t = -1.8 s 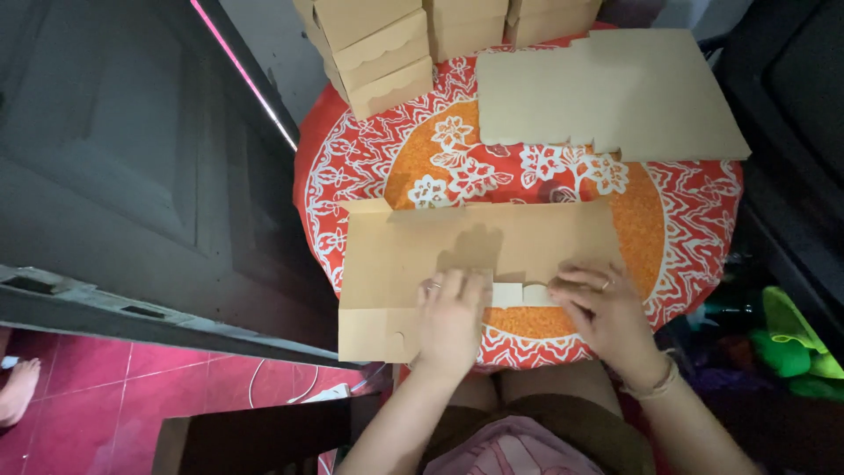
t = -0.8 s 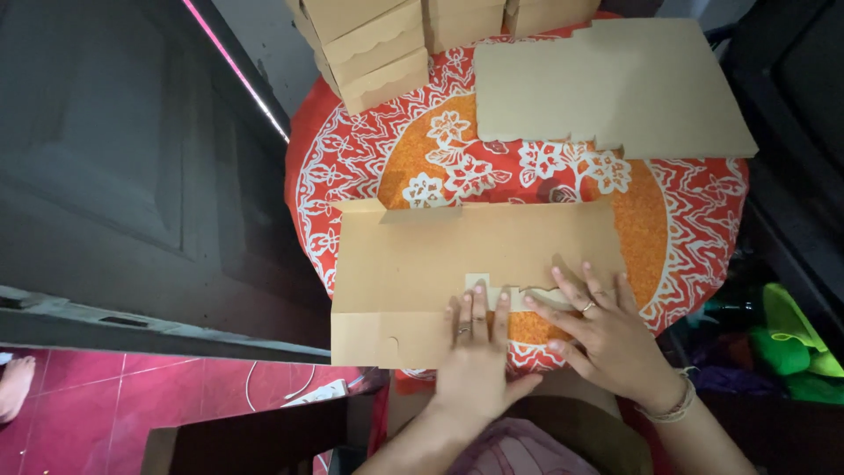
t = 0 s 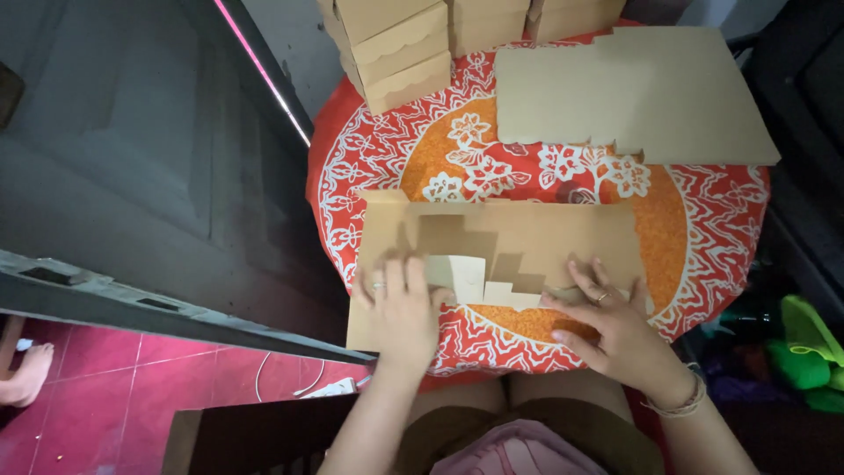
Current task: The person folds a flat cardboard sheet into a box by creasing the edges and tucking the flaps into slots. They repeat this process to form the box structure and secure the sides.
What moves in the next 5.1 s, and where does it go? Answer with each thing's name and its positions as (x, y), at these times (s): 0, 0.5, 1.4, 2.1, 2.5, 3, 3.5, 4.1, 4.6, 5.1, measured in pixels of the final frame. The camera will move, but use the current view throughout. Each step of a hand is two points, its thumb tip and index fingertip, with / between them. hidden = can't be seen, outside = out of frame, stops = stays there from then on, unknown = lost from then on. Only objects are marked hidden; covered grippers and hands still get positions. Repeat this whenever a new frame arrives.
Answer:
brown die-cut cardboard box sheet: (496, 253) (495, 253) (498, 252) (497, 252) (501, 254) (504, 251) (502, 242) stops
left hand: (449, 293)/(416, 263) (482, 300)/(440, 250) (466, 307)/(431, 258) (467, 265)/(413, 226) (430, 358)/(382, 265) (384, 289)/(355, 261) (393, 252)/(352, 215) (424, 238)/(380, 208) (433, 231)/(374, 200) (429, 244)/(380, 215)
right hand: (558, 336)/(543, 301) (557, 336)/(542, 302) (539, 345)/(517, 306) (545, 287)/(523, 251) (558, 280)/(545, 246) (573, 299)/(569, 262) (587, 296)/(570, 268) (589, 274)/(574, 255) (579, 305)/(564, 286) (489, 329)/(478, 271)

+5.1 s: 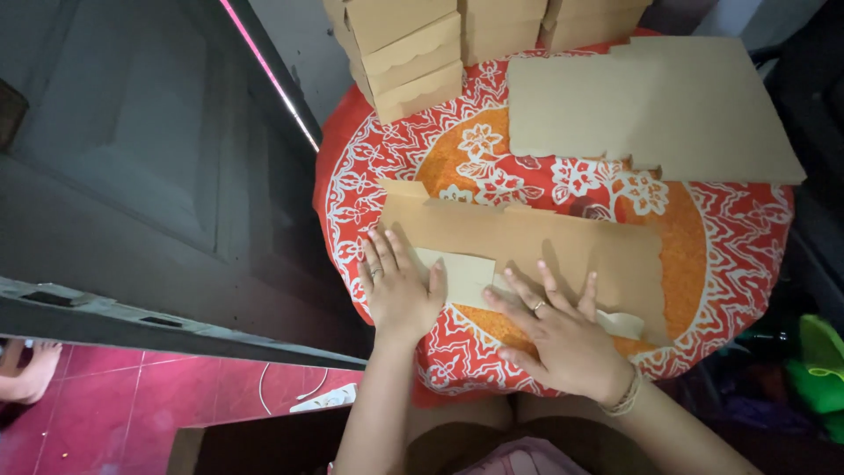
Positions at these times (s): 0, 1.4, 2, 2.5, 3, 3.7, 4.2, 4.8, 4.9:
brown die-cut cardboard box sheet: (514, 260) (516, 260) (514, 261) (521, 264) (534, 272) (586, 266) (484, 231) (493, 247) (488, 255)
left hand: (436, 263)/(387, 231) (438, 275)/(366, 243) (439, 276)/(355, 247) (385, 300)/(360, 285) (408, 312)/(335, 245) (388, 240)/(380, 237) (395, 266)/(359, 258) (417, 310)/(381, 289) (405, 324)/(387, 299)
right hand: (498, 354)/(486, 294) (570, 397)/(574, 326) (606, 357)/(615, 307) (667, 329)/(669, 326) (688, 332)/(681, 326) (768, 154)/(825, 89) (554, 313)/(607, 246) (589, 361)/(557, 281) (592, 354)/(561, 297)

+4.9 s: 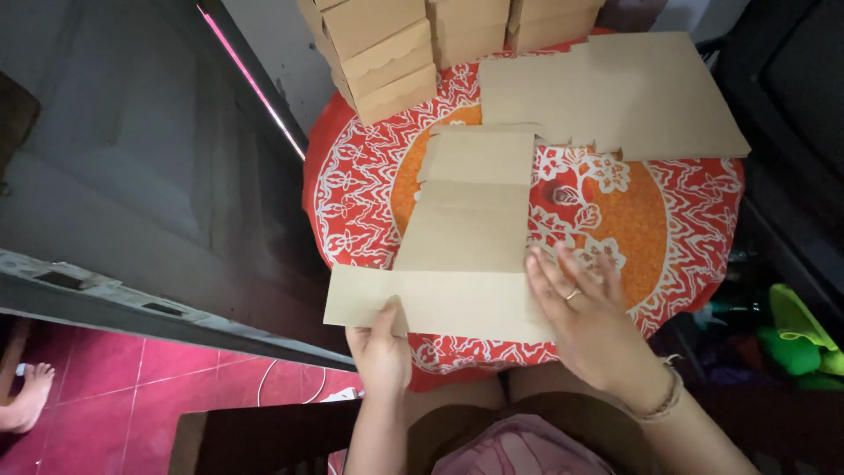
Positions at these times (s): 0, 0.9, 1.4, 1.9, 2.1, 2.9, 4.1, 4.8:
brown die-cut cardboard box sheet: (464, 232) (424, 231) (439, 232) (492, 255) (494, 266) (495, 246) (510, 239) (519, 230)
left hand: (392, 303)/(373, 282) (441, 336)/(461, 279) (459, 343)/(493, 286) (475, 365)/(500, 351) (462, 363)/(474, 370) (479, 345)/(478, 354) (487, 196)/(479, 193) (459, 199)/(461, 168)
right hand: (564, 317)/(530, 264) (500, 334)/(468, 290) (527, 289)/(513, 262) (573, 323)/(571, 324) (591, 374)/(560, 294) (545, 213)/(559, 171) (565, 214)/(581, 191) (573, 167)/(568, 155)

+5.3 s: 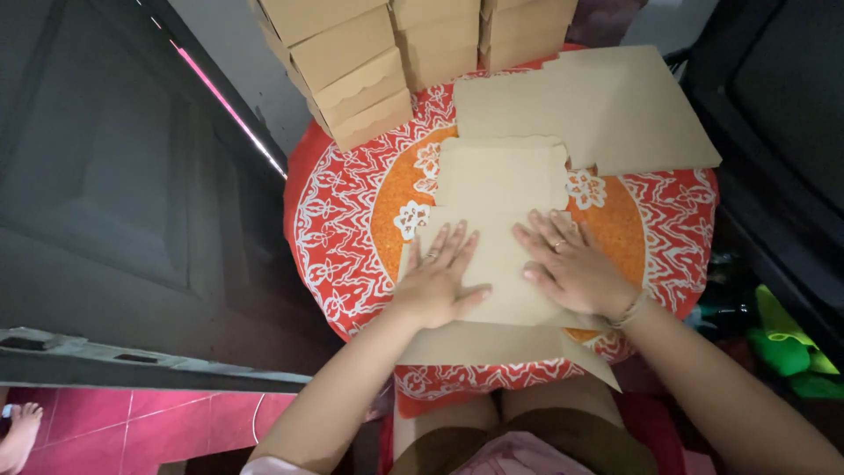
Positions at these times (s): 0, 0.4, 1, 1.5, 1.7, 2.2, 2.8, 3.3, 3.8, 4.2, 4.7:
brown die-cut cardboard box sheet: (498, 244) (500, 249) (500, 241) (497, 235) (499, 234) (492, 238) (487, 231) (493, 226) (497, 227) (490, 230) (482, 233)
left hand: (489, 294)/(476, 236) (462, 336)/(442, 291) (400, 301)/(395, 311) (509, 359)/(492, 297) (489, 340)/(451, 286) (431, 313)/(361, 267) (534, 346)/(518, 313) (530, 324)/(523, 331) (530, 328)/(522, 337) (518, 330)/(520, 321) (524, 332)/(522, 319)
right hand: (526, 273)/(514, 229) (588, 332)/(567, 290) (582, 312)/(577, 292) (508, 347)/(503, 295) (526, 347)/(522, 290) (561, 338)/(549, 318) (535, 303)/(523, 313) (578, 318)/(607, 273) (563, 318)/(593, 266) (552, 327)/(564, 289) (549, 323)/(560, 293)

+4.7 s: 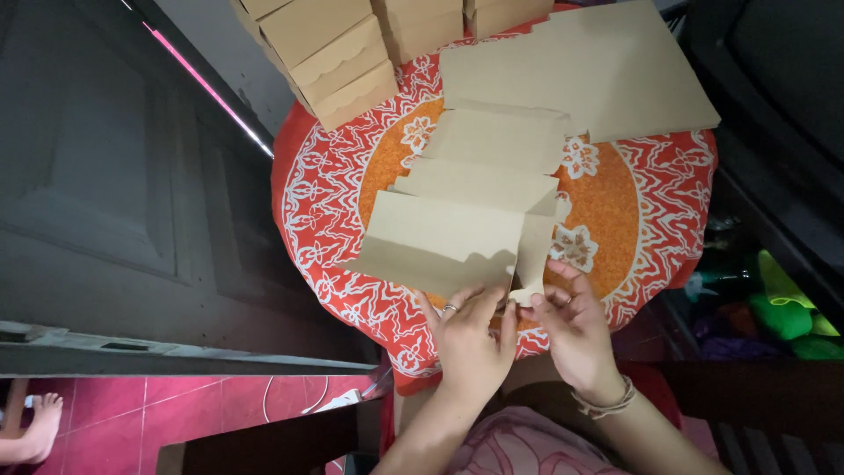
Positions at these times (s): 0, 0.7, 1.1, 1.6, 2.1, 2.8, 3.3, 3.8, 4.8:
brown die-cut cardboard box sheet: (467, 208) (471, 191) (470, 188) (464, 191) (460, 193) (455, 194) (459, 191) (439, 191) (453, 197)
left hand: (510, 307)/(508, 294) (506, 287)/(501, 280) (505, 292)/(501, 278) (506, 298)/(494, 293) (498, 297)/(495, 289) (493, 298)/(499, 274) (493, 292)/(495, 283) (499, 294)/(486, 278) (497, 292)/(501, 280)
right hand: (538, 297)/(549, 266) (516, 278)/(540, 247) (511, 284)/(540, 258) (510, 284)/(531, 262) (511, 284)/(528, 266) (512, 288)/(524, 261) (507, 284)/(526, 282) (513, 294)/(505, 278) (504, 298)/(515, 258)

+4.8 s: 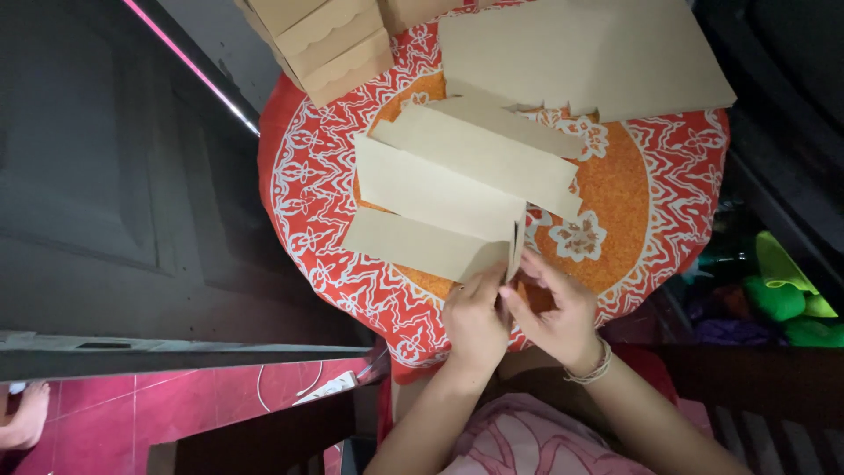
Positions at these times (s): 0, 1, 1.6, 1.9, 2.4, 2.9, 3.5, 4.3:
brown die-cut cardboard box sheet: (456, 181) (486, 188) (491, 184) (496, 184) (501, 183) (492, 180) stops
left hand: (502, 282)/(506, 269) (432, 294)/(376, 243) (443, 270)/(421, 266) (461, 283)/(456, 278) (467, 293)/(457, 292) (482, 294)/(469, 278) (486, 290)/(465, 279) (484, 286)/(463, 281)
right hand: (510, 289)/(522, 247) (586, 193)/(584, 168) (494, 266)/(507, 281) (496, 267)/(499, 275) (504, 282)/(494, 256) (504, 277)/(508, 271) (510, 275)/(507, 288) (511, 271)/(505, 284)

